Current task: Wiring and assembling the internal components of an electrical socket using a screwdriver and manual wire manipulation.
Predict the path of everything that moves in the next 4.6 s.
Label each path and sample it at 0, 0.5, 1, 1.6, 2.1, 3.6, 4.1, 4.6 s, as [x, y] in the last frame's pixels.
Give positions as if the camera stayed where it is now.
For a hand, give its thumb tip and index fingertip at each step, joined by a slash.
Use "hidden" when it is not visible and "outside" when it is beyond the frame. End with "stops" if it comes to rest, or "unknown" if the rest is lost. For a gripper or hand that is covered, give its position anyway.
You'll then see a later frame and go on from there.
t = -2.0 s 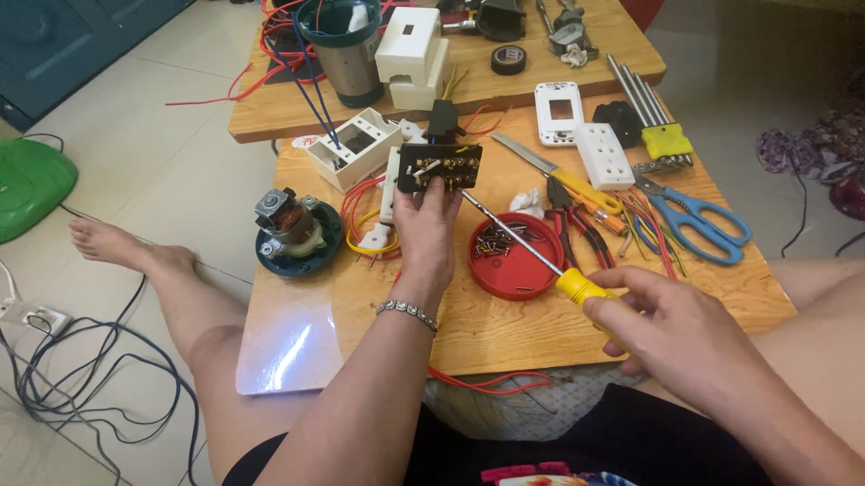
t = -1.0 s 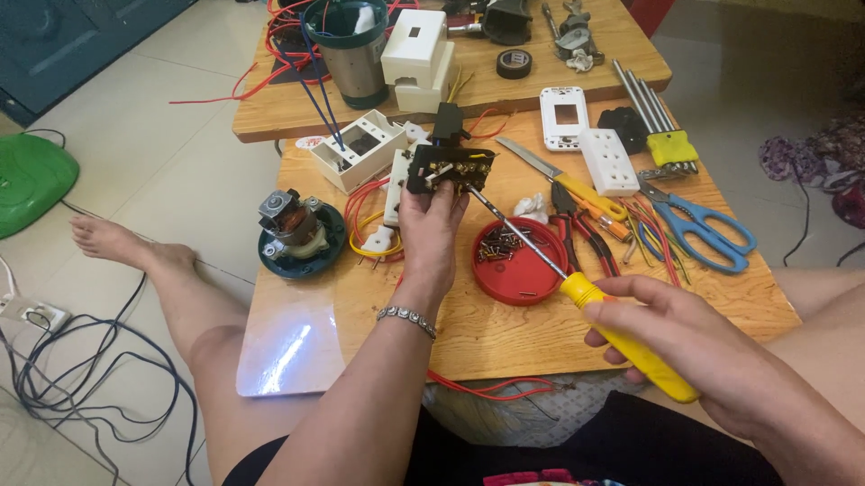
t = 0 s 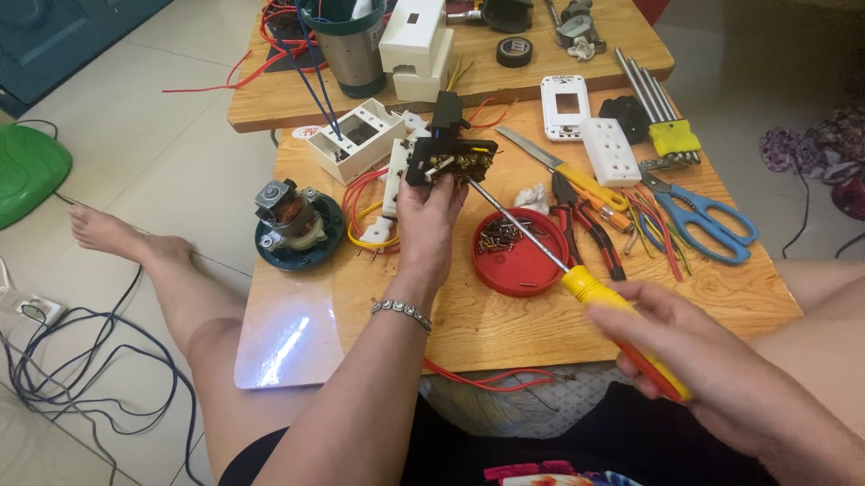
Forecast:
right hand: [600, 310]/[592, 313] [588, 328]/[590, 313] [618, 297]/[576, 332] [591, 316]/[576, 321] [611, 297]/[558, 320] [595, 306]/[576, 311] [596, 301]/[572, 317] [598, 305]/[583, 314]

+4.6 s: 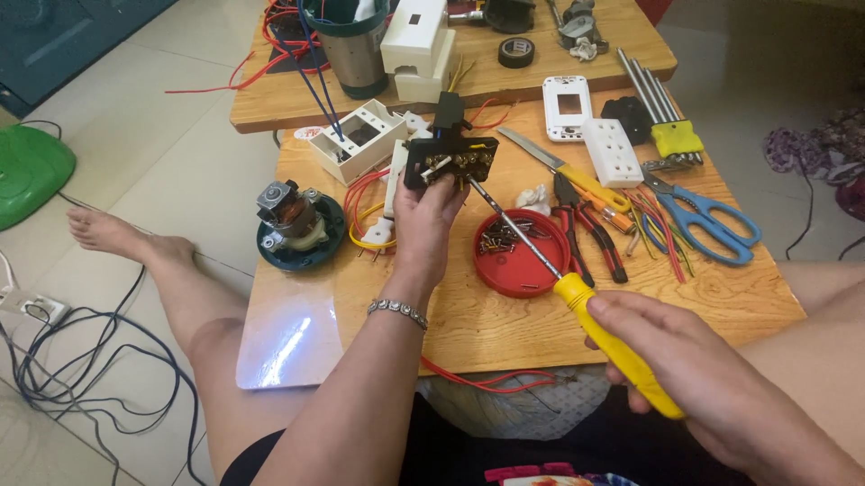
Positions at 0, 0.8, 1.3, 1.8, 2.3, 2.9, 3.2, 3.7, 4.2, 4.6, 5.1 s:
yellow and red screwdriver: [573, 290] [578, 288] [580, 286] [601, 226] [567, 206] [623, 250] stops
black socket plate with brass terminals: [450, 161] [454, 161] [455, 158] [451, 158] [469, 157] [514, 177] [588, 160] [586, 145] [613, 138] [656, 108] [650, 122]
left hand: [447, 181]/[438, 157] [451, 180]/[448, 162] [452, 179]/[450, 157] [437, 167]/[443, 161] [454, 160]/[453, 167] [514, 202]/[504, 185] [475, 220]/[463, 194] [460, 225]/[454, 230] [482, 210]/[463, 208] [480, 237]/[487, 233] [491, 247]/[492, 245]
right hand: [598, 307]/[582, 316] [601, 309]/[576, 281] [603, 304]/[583, 284] [605, 254]/[612, 213] [576, 210]/[592, 177] [513, 227]/[533, 167] [606, 149]/[575, 179] [585, 168]/[581, 181] [597, 169]/[629, 172] [641, 133]/[680, 139] [643, 127]/[681, 115]

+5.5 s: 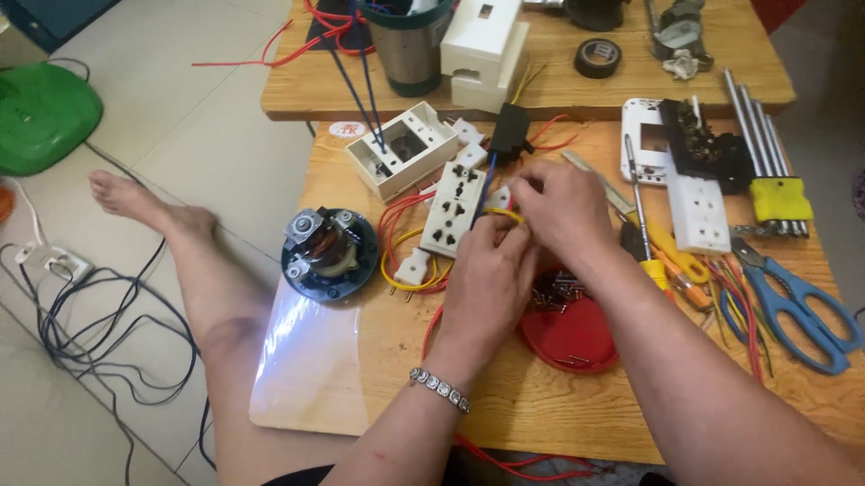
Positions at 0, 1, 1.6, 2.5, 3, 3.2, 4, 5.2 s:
yellow and red screwdriver: [651, 263] [651, 263] [651, 263] [612, 232] [637, 294] [619, 291] [638, 294] [622, 280]
black switch block with blue and yellow wires: [510, 132] [503, 188] [469, 190] [461, 187] [470, 190] [474, 194] [487, 190] [473, 186]
left hand: [538, 247]/[533, 232] [480, 151]/[493, 201] [487, 200]/[472, 202] [437, 180]/[470, 188] [444, 181]/[473, 209] [448, 186]/[475, 206] [464, 180]/[480, 211] [453, 178]/[473, 198]
right hand: [515, 185]/[517, 186] [484, 235]/[494, 235] [566, 278]/[563, 269] [617, 244]/[627, 277] [662, 313]/[657, 302] [638, 303]/[640, 299] [654, 297]/[626, 324] [636, 285]/[626, 311]

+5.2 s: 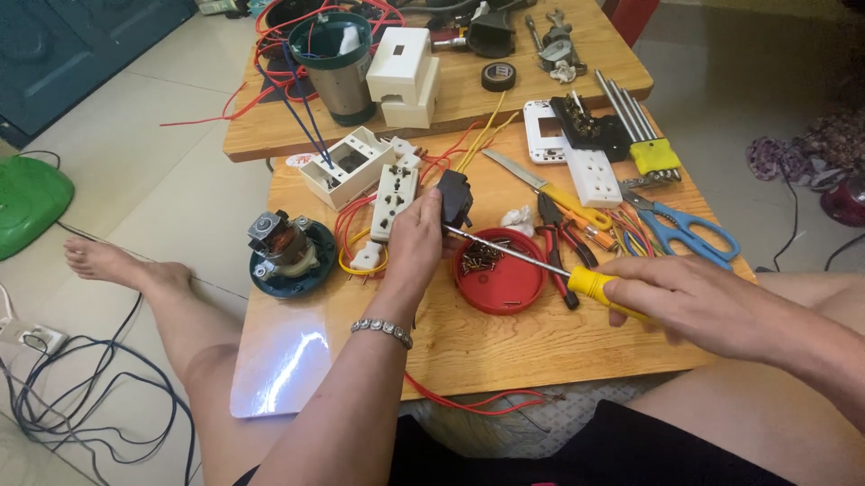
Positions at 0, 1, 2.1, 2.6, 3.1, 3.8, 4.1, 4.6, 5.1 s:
yellow and red screwdriver: [581, 281] [593, 279] [585, 281] [570, 277] [561, 270] [558, 272] [534, 294] [538, 280] [628, 263]
black switch block with blue and yellow wires: [454, 197] [460, 198] [467, 201] [470, 200] [472, 197] [452, 195] [432, 189] [432, 183] [416, 182]
left hand: [433, 191]/[453, 209] [439, 194]/[449, 197] [447, 195]/[454, 197] [451, 195]/[453, 193] [452, 190]/[452, 190] [428, 189]/[437, 192] [408, 188]/[427, 194] [409, 183]/[420, 183] [392, 184]/[415, 186]
right hand: [611, 288]/[603, 313] [570, 304]/[581, 285] [546, 273]/[547, 283] [532, 278]/[533, 278] [520, 272]/[522, 264] [513, 262]/[509, 270] [472, 273]/[490, 289] [482, 268]/[488, 268] [583, 229]/[593, 240]

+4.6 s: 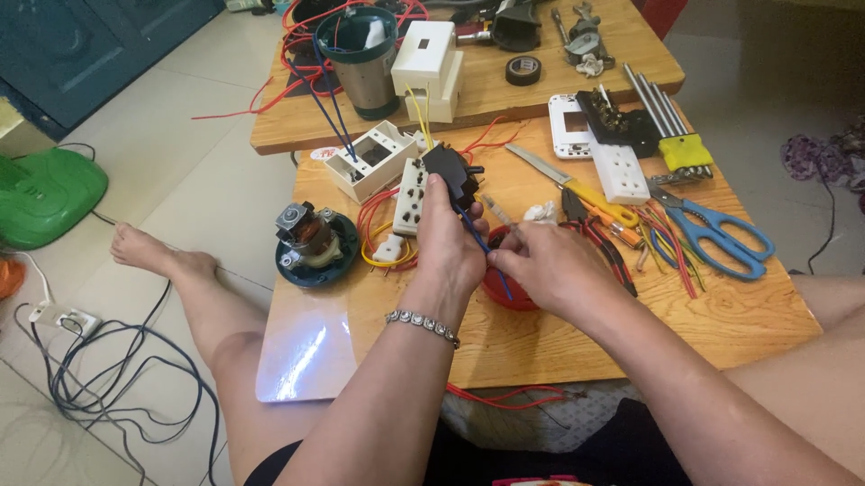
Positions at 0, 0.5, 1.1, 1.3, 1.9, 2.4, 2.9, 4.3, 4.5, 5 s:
yellow and red screwdriver: [557, 274] [650, 260] [719, 304] [710, 307] [582, 279] [574, 297] [587, 318] [584, 283] [585, 282] [584, 276]
black switch block with blue and yellow wires: [451, 175] [435, 174] [449, 183] [449, 184] [478, 193] [493, 196] [513, 204] [465, 176] [465, 176] [461, 182]
left hand: [429, 175]/[439, 176] [411, 176]/[434, 179] [419, 183]/[462, 185] [420, 184]/[460, 186] [450, 186]/[474, 200] [468, 181]/[484, 206] [496, 194]/[504, 194] [441, 167]/[466, 179] [441, 169]/[462, 168] [437, 175]/[457, 184]
right hand: [501, 261]/[507, 261] [604, 225]/[614, 236] [678, 238]/[691, 256] [672, 226]/[684, 243] [542, 254]/[529, 247] [534, 264]/[524, 257] [537, 276]/[531, 271] [599, 298]/[596, 303] [596, 302]/[599, 303] [607, 281]/[604, 313]

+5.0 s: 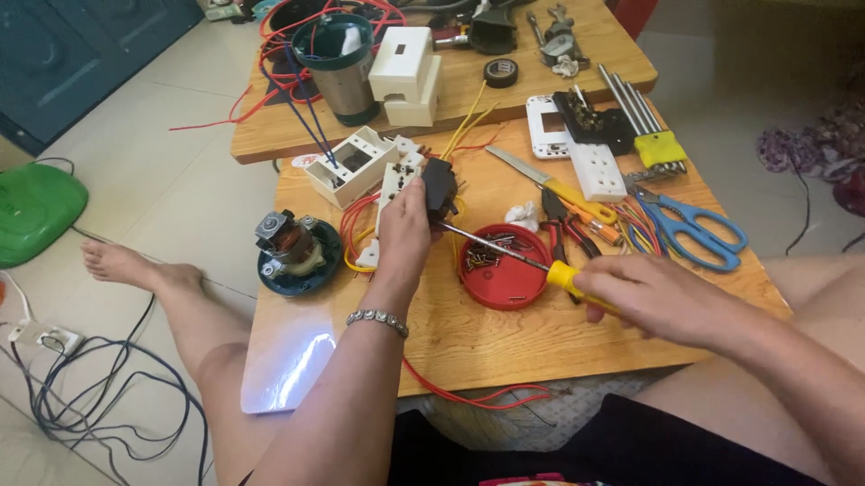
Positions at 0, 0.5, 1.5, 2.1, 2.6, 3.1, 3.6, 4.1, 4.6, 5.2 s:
yellow and red screwdriver: [561, 275] [564, 278] [605, 338] [607, 354] [589, 330] [593, 343] [569, 296] [560, 309] [552, 300] [681, 289]
black switch block with blue and yellow wires: [439, 188] [444, 184] [493, 221] [502, 215] [483, 208] [493, 215] [480, 198] [476, 203] [441, 186] [437, 203]
left hand: [415, 181]/[436, 189] [421, 176]/[444, 201] [473, 211]/[483, 222] [481, 207]/[488, 225] [463, 197]/[477, 215] [476, 204]/[488, 215] [462, 187]/[477, 199] [459, 190]/[473, 196] [410, 185]/[451, 181] [406, 201]/[443, 204]
right hand: [582, 279]/[582, 312] [576, 286]/[574, 292] [582, 322]/[572, 335] [556, 323]/[559, 326] [538, 312]/[537, 299] [528, 308]/[532, 298] [503, 279]/[515, 268] [508, 285]/[503, 281] [488, 283]/[497, 295] [657, 237]/[665, 257]

